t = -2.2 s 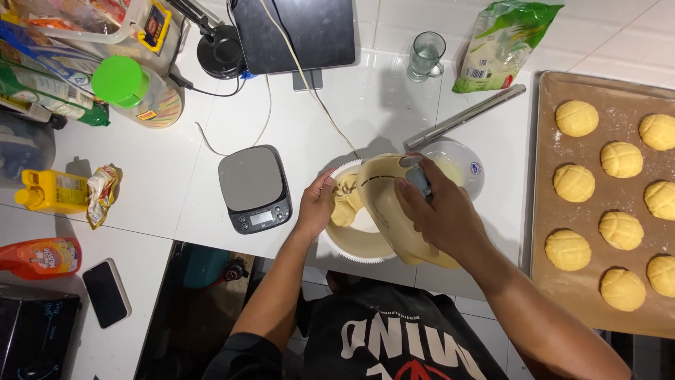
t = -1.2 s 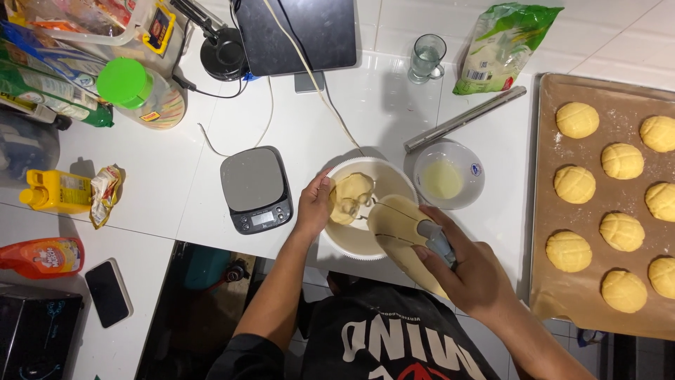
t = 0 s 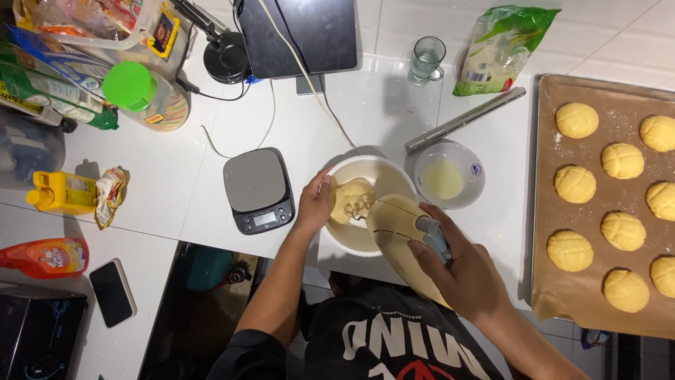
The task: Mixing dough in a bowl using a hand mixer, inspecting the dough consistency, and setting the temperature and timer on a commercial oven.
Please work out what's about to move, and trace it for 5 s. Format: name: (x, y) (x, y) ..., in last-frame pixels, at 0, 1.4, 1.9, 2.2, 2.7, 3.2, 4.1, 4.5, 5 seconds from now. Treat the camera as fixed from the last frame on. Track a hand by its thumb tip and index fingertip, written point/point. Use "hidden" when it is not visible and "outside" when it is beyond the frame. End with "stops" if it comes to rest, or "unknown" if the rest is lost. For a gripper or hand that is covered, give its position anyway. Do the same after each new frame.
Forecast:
cream electric hand mixer: (413, 245) (409, 241) (405, 212) (406, 207) (400, 259) (392, 250) (404, 258) (403, 246) (427, 224)
white mixing bowl: (369, 206) (370, 209) (369, 215) (369, 217) (369, 218) (369, 219) (375, 221) (377, 229) (378, 229)
lump of soft yellow dough: (351, 198) (351, 200) (348, 205) (345, 206) (347, 206) (346, 208) (353, 210) (350, 220) (356, 221)
left hand: (327, 179)/(337, 168) (327, 180)/(338, 169) (334, 178)/(346, 170) (335, 178)/(347, 170) (335, 179)/(345, 172) (334, 180)/(345, 174) (339, 182)/(350, 176) (343, 188)/(355, 180) (344, 192)/(355, 183)
right hand: (418, 243)/(423, 205) (405, 239)/(408, 199) (405, 189)/(410, 166) (395, 201)/(393, 163) (397, 298)/(386, 248) (393, 271)/(392, 225) (398, 278)/(390, 229) (405, 260)/(399, 216) (430, 191)/(436, 179)

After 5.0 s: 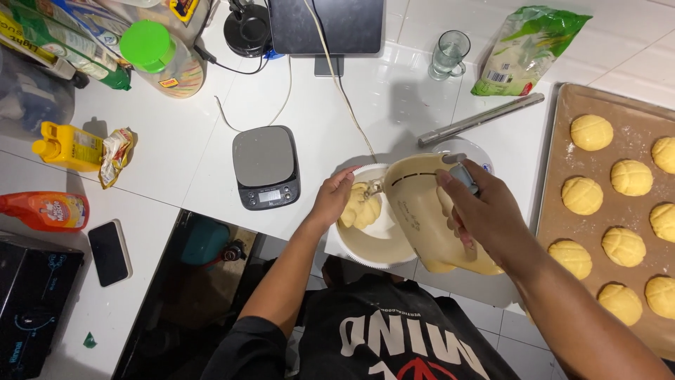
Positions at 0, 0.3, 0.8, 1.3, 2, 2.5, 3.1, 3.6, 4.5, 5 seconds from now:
cream electric hand mixer: (435, 211) (453, 225) (425, 234) (398, 211) (427, 241) (403, 213) (413, 226) (392, 231) (418, 227) (371, 202)
white mixing bowl: (382, 215) (383, 208) (384, 196) (365, 199) (362, 203) (351, 196) (345, 198) (341, 185) (341, 188) (314, 180)
lump of soft yellow dough: (361, 206) (361, 200) (361, 194) (345, 196) (347, 198) (339, 195) (336, 197) (333, 188) (332, 192) (309, 185)
left hand: (352, 175)/(364, 168) (347, 176)/(359, 168) (347, 177)/(354, 170) (345, 174)/(358, 166) (347, 172)/(359, 166) (345, 172)/(358, 164) (341, 170)/(354, 164) (340, 170)/(353, 164) (339, 170)/(350, 164) (302, 196)/(297, 183)
right hand: (443, 178)/(449, 169) (472, 192)/(468, 190) (432, 249)/(427, 207) (402, 232)/(390, 187) (437, 250)/(432, 208) (402, 189)/(407, 168) (415, 233)/(414, 195) (388, 252)/(382, 203) (426, 224)/(420, 191) (364, 216)/(370, 176)

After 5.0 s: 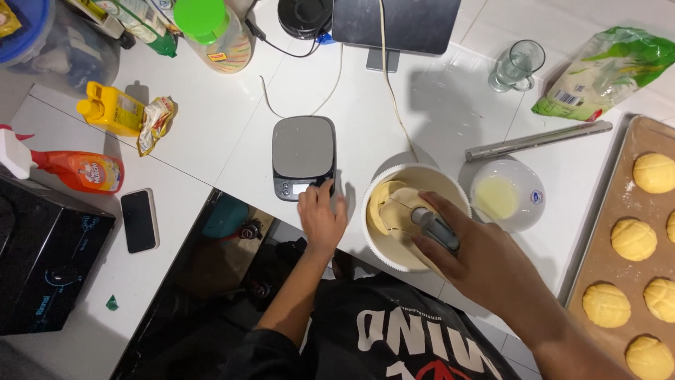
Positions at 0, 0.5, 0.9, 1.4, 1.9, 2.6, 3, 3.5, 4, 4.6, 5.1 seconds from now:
cream electric hand mixer: (424, 227) (424, 223) (417, 222) (437, 222) (446, 231) hidden hidden hidden (516, 249) (465, 241) (468, 282)
white mixing bowl: (416, 217) (416, 217) (416, 217) (384, 221) (409, 247) (410, 290) (418, 281) (427, 270) (436, 259) (403, 240) (428, 245)
lump of soft yellow dough: (382, 204) (382, 204) (382, 204) (369, 207) (380, 227) (405, 267) (408, 256) (411, 242) (415, 228) (390, 224) (404, 233)
left hand: (338, 197)/(335, 182) (342, 212)/(322, 186) (342, 194)/(338, 169) (366, 185)/(368, 192) (368, 193)/(380, 179) (388, 194)/(391, 175) (377, 190)/(380, 176) (336, 264)/(335, 257) (422, 199)/(422, 179) (390, 194)/(402, 187) (393, 193)/(403, 186)
right hand: (417, 242)/(425, 197) (420, 223)/(422, 183) (404, 224)/(407, 181) (433, 207)/(429, 181) (437, 211)/(437, 179) unknown

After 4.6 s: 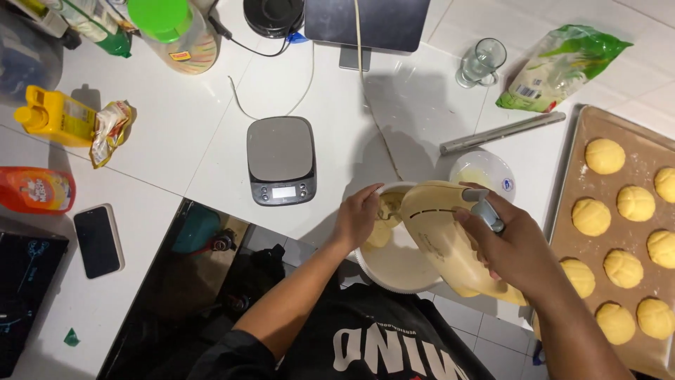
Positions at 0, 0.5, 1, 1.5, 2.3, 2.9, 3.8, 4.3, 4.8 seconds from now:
cream electric hand mixer: (454, 232) (459, 272) (443, 249) (469, 257) (461, 223) (481, 208) (461, 240) (464, 219) (446, 249)
white mixing bowl: (405, 237) (414, 238) (417, 238) (423, 217) (434, 227) (437, 225) (427, 207) (417, 205) (421, 205)
lump of soft yellow dough: (383, 222) (393, 229) (392, 226) (403, 209) (404, 221) (409, 215) (404, 196) (399, 192) (399, 204)
left hand: (373, 192)/(382, 184) (375, 191)/(383, 183) (375, 192)/(383, 184) (368, 173)/(376, 166) (372, 178)/(384, 173) (367, 178)/(379, 173) (360, 178)/(367, 168) (356, 174)/(362, 165) (352, 176)/(360, 166)
right hand: (460, 212)/(452, 200) (465, 283)/(462, 238) (441, 256)/(445, 214) (471, 261)/(465, 223) (463, 198)/(448, 175) (504, 162)/(488, 165) (481, 212)/(471, 198) (481, 187)/(472, 178) (463, 223)/(459, 198)

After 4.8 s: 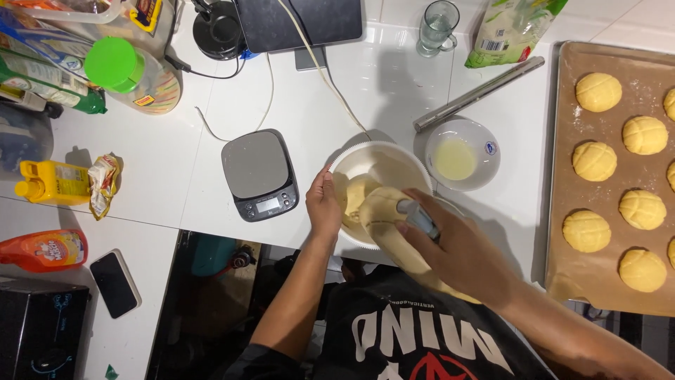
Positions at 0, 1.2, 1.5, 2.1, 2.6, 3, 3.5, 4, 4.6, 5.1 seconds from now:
cream electric hand mixer: (409, 234) (385, 222) (375, 194) (434, 184) (456, 221) (426, 191) (403, 172) (383, 158) (426, 196) (418, 170)
white mixing bowl: (379, 194) (375, 191) (372, 191) (376, 191) (374, 186) (373, 181) (372, 182) (369, 181) stops
lump of soft yellow dough: (359, 197) (350, 183) (351, 182) (355, 178) (355, 178) (354, 174) (348, 173) (344, 176) (348, 169) (347, 169)
left hand: (325, 176)/(332, 164) (324, 174)/(329, 163) (325, 174)/(333, 160) (325, 176)/(332, 162) (322, 178)/(327, 164) (321, 179)/(324, 165) (321, 164)/(327, 153) (320, 161)/(328, 149) (317, 160)/(324, 148) (317, 156)/(327, 146)
right hand: (417, 205)/(418, 179) (386, 232)/(387, 193) (350, 178)/(355, 147) (456, 134)/(448, 143) (479, 197)/(467, 192) (432, 198)/(429, 158) (399, 168)/(394, 130) (368, 147)/(360, 119) (425, 166)/(423, 155) (430, 126)/(427, 130)

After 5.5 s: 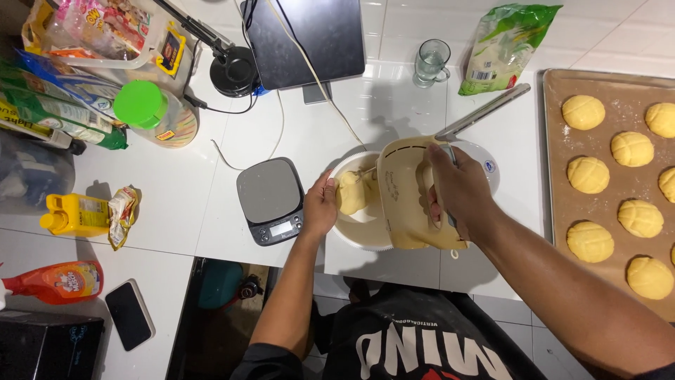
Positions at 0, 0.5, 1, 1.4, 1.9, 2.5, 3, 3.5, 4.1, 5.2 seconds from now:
cream electric hand mixer: (422, 193) (428, 236) (422, 221) (439, 240) (437, 250) (445, 279) (456, 260) (440, 236) (462, 178) (458, 163)
white mixing bowl: (372, 201) (371, 204) (371, 203) (372, 203) (372, 203) (371, 195) (361, 192) (355, 188) (353, 191) (361, 186)
left hand: (326, 179)/(335, 170) (327, 179)/(334, 170) (326, 180)/(335, 171) (325, 182)/(335, 172) (329, 185)/(339, 174) (321, 187)/(322, 176) (312, 186)/(313, 175) (307, 183)/(306, 174) (304, 185)/(305, 178) (344, 189)/(344, 175)
right hand: (434, 152)/(430, 162) (430, 204)/(423, 204) (428, 193)/(408, 171) (465, 210)/(433, 190) (466, 215)/(438, 203) (446, 313)/(468, 245) (446, 283)/(461, 278) (446, 246)/(456, 254) (475, 181)/(480, 191) (378, 196)/(370, 176)

